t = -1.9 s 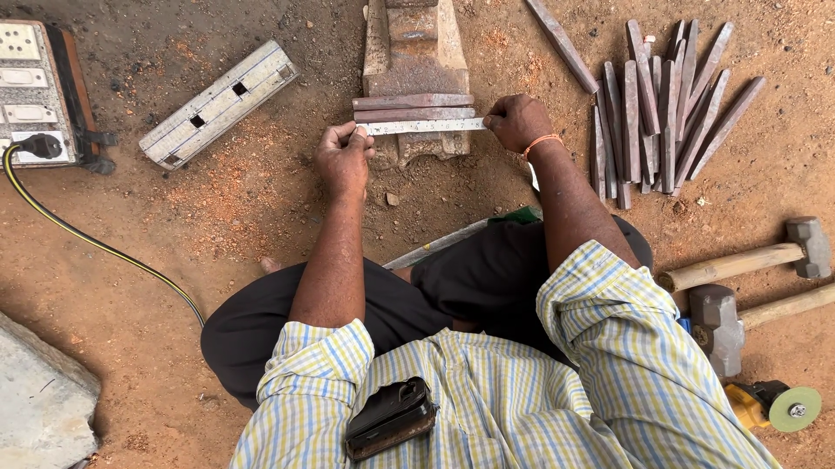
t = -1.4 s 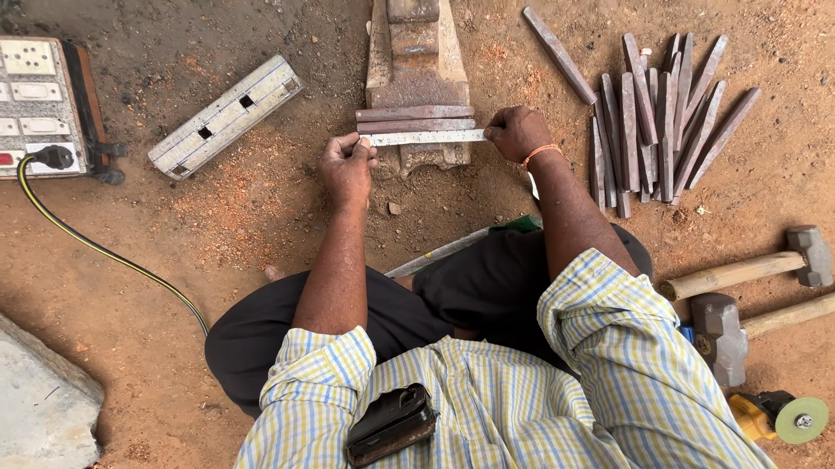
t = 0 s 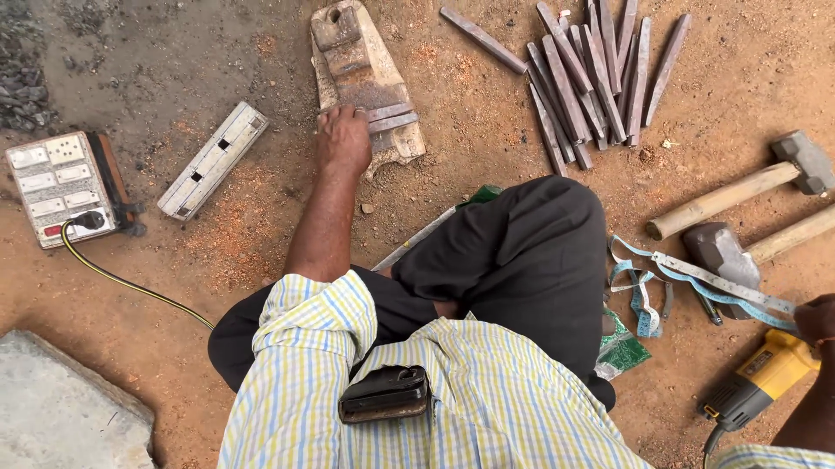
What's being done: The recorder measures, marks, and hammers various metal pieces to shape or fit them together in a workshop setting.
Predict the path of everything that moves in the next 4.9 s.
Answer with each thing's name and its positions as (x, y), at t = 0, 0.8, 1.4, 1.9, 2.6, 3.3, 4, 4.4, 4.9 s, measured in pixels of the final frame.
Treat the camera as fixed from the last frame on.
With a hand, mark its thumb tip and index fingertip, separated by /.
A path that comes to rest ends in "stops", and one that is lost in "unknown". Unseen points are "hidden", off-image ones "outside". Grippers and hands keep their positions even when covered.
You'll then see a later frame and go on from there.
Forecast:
white and blue measuring tape: (705, 280) (695, 270) (647, 280) stops
tapered steel chisel bar: (378, 113) (356, 141) (347, 261) (308, 247) (295, 187) (305, 170) (319, 172) (314, 166) (316, 164)
tapered steel chisel bar: (384, 125) (364, 152) (357, 264) (326, 245) (308, 179) (319, 166) (335, 167) stops
left hand: (354, 145)/(360, 121) (364, 162)/(360, 140) (365, 291)/(354, 258) (340, 290)/(312, 268) (323, 189)/(306, 191) (332, 187)/(313, 177) (325, 184)/(321, 165) (323, 184)/(319, 161) (322, 179)/(320, 160)
right hand: (792, 297)/(793, 305) (760, 247)/(765, 246) (669, 280)/(689, 257) (623, 292)/(629, 273) (625, 277)/(632, 269) (361, 233)/(361, 199) (340, 219)/(344, 202) (336, 223)/(335, 205) (334, 223)/(337, 207)

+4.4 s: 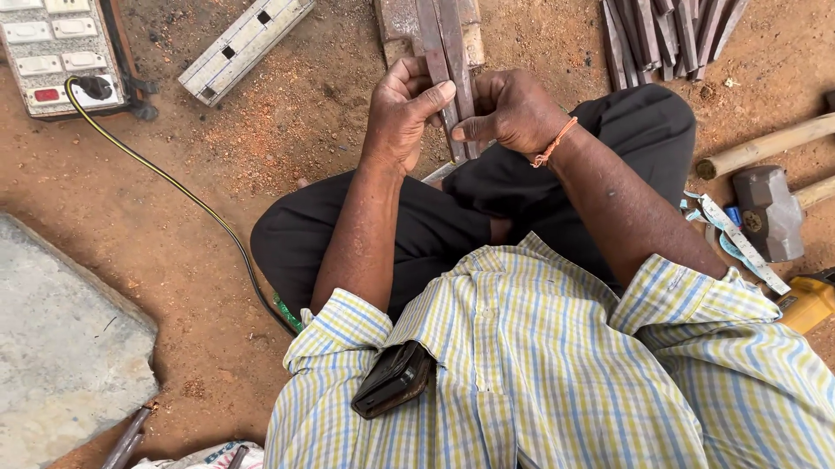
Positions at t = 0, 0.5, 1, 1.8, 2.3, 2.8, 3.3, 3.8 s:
tapered steel chisel bar: (436, 68) (436, 67) (445, 56) (435, 66) (438, 98) (449, 89) (410, 36) (415, 33)
tapered steel chisel bar: (457, 65) (460, 64) (467, 52) (446, 74) (435, 123) (455, 112) (429, 40) (431, 36)
left hand: (449, 87)/(438, 65) (448, 81)/(439, 64) (453, 86)/(442, 60) (467, 105)/(439, 89) (427, 138)/(438, 89) (461, 143)/(466, 93) (430, 88)/(407, 62) (416, 81)/(397, 61)
right hand: (456, 134)/(453, 115) (456, 133)/(457, 117) (457, 133)/(456, 114) (449, 135)/(455, 107) (460, 175)/(461, 128) (509, 164)/(510, 137) (493, 157)/(499, 134) (490, 153)/(493, 128)

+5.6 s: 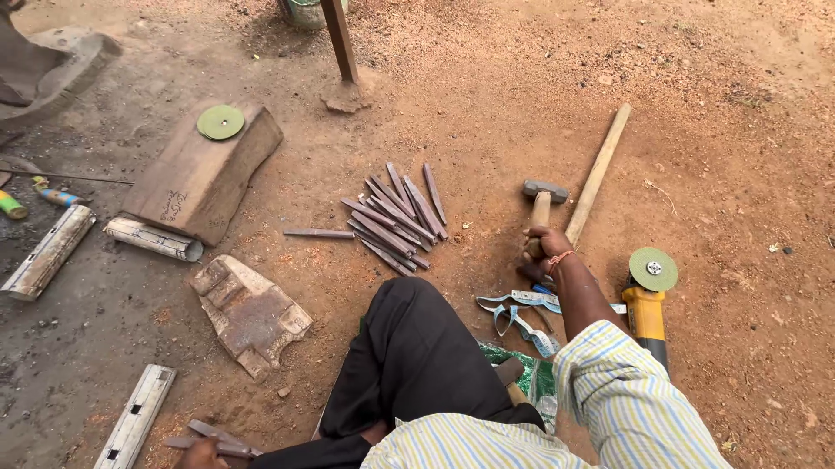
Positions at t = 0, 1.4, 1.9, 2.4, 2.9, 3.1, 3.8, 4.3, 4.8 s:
tapered steel chisel bar: hidden (264, 350) (245, 326) (245, 326) (245, 326) (247, 307) (257, 296) stops
short wooden-handled hammer: (541, 212) (295, 264) (305, 285) (320, 287) (294, 279) (295, 281) (305, 272) (314, 272) (318, 272)
right hand: (524, 231)/(527, 233) (328, 325)/(328, 290) (345, 313)/(340, 292) (352, 306)/(346, 287) (343, 313)/(336, 287) (341, 316)/(339, 291) (344, 309)/(346, 287) stops

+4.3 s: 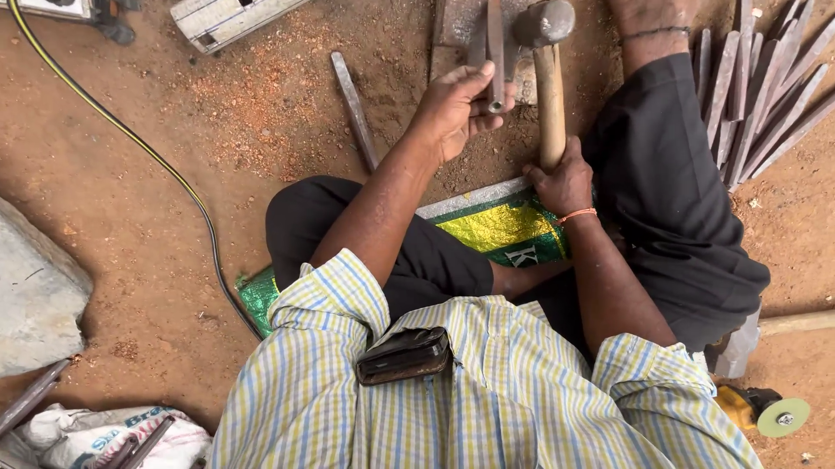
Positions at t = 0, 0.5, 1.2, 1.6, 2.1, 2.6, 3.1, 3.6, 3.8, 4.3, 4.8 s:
tapered steel chisel bar: (496, 55) (500, 65) (486, 49) (490, 46) (491, 42) (484, 26) (488, 41) (485, 46) (484, 36) (483, 46) (484, 65)
short wooden-handled hammer: (548, 72) (555, 80) (610, 28) outside outside outside (544, 28) outside (552, 13) outside (546, 95)
left hand: (488, 66)/(502, 73) (486, 59)/(506, 64) (487, 82)/(487, 86) (488, 81)/(487, 89) (489, 78)/(484, 88) (485, 76)/(480, 80) (487, 81)/(481, 82) (484, 83)/(481, 90) (483, 86)/(476, 82) (482, 81)/(473, 82) (479, 73)/(503, 89)
right hand: (525, 167)/(557, 144) (526, 164)/(558, 145) (564, 153)/(579, 127) (655, 69)/(723, 11) outside (650, 97)/(687, 44) (552, 136)/(569, 104) outside (540, 139)/(555, 117) (658, 62)/(704, 8) (536, 186)/(560, 168)

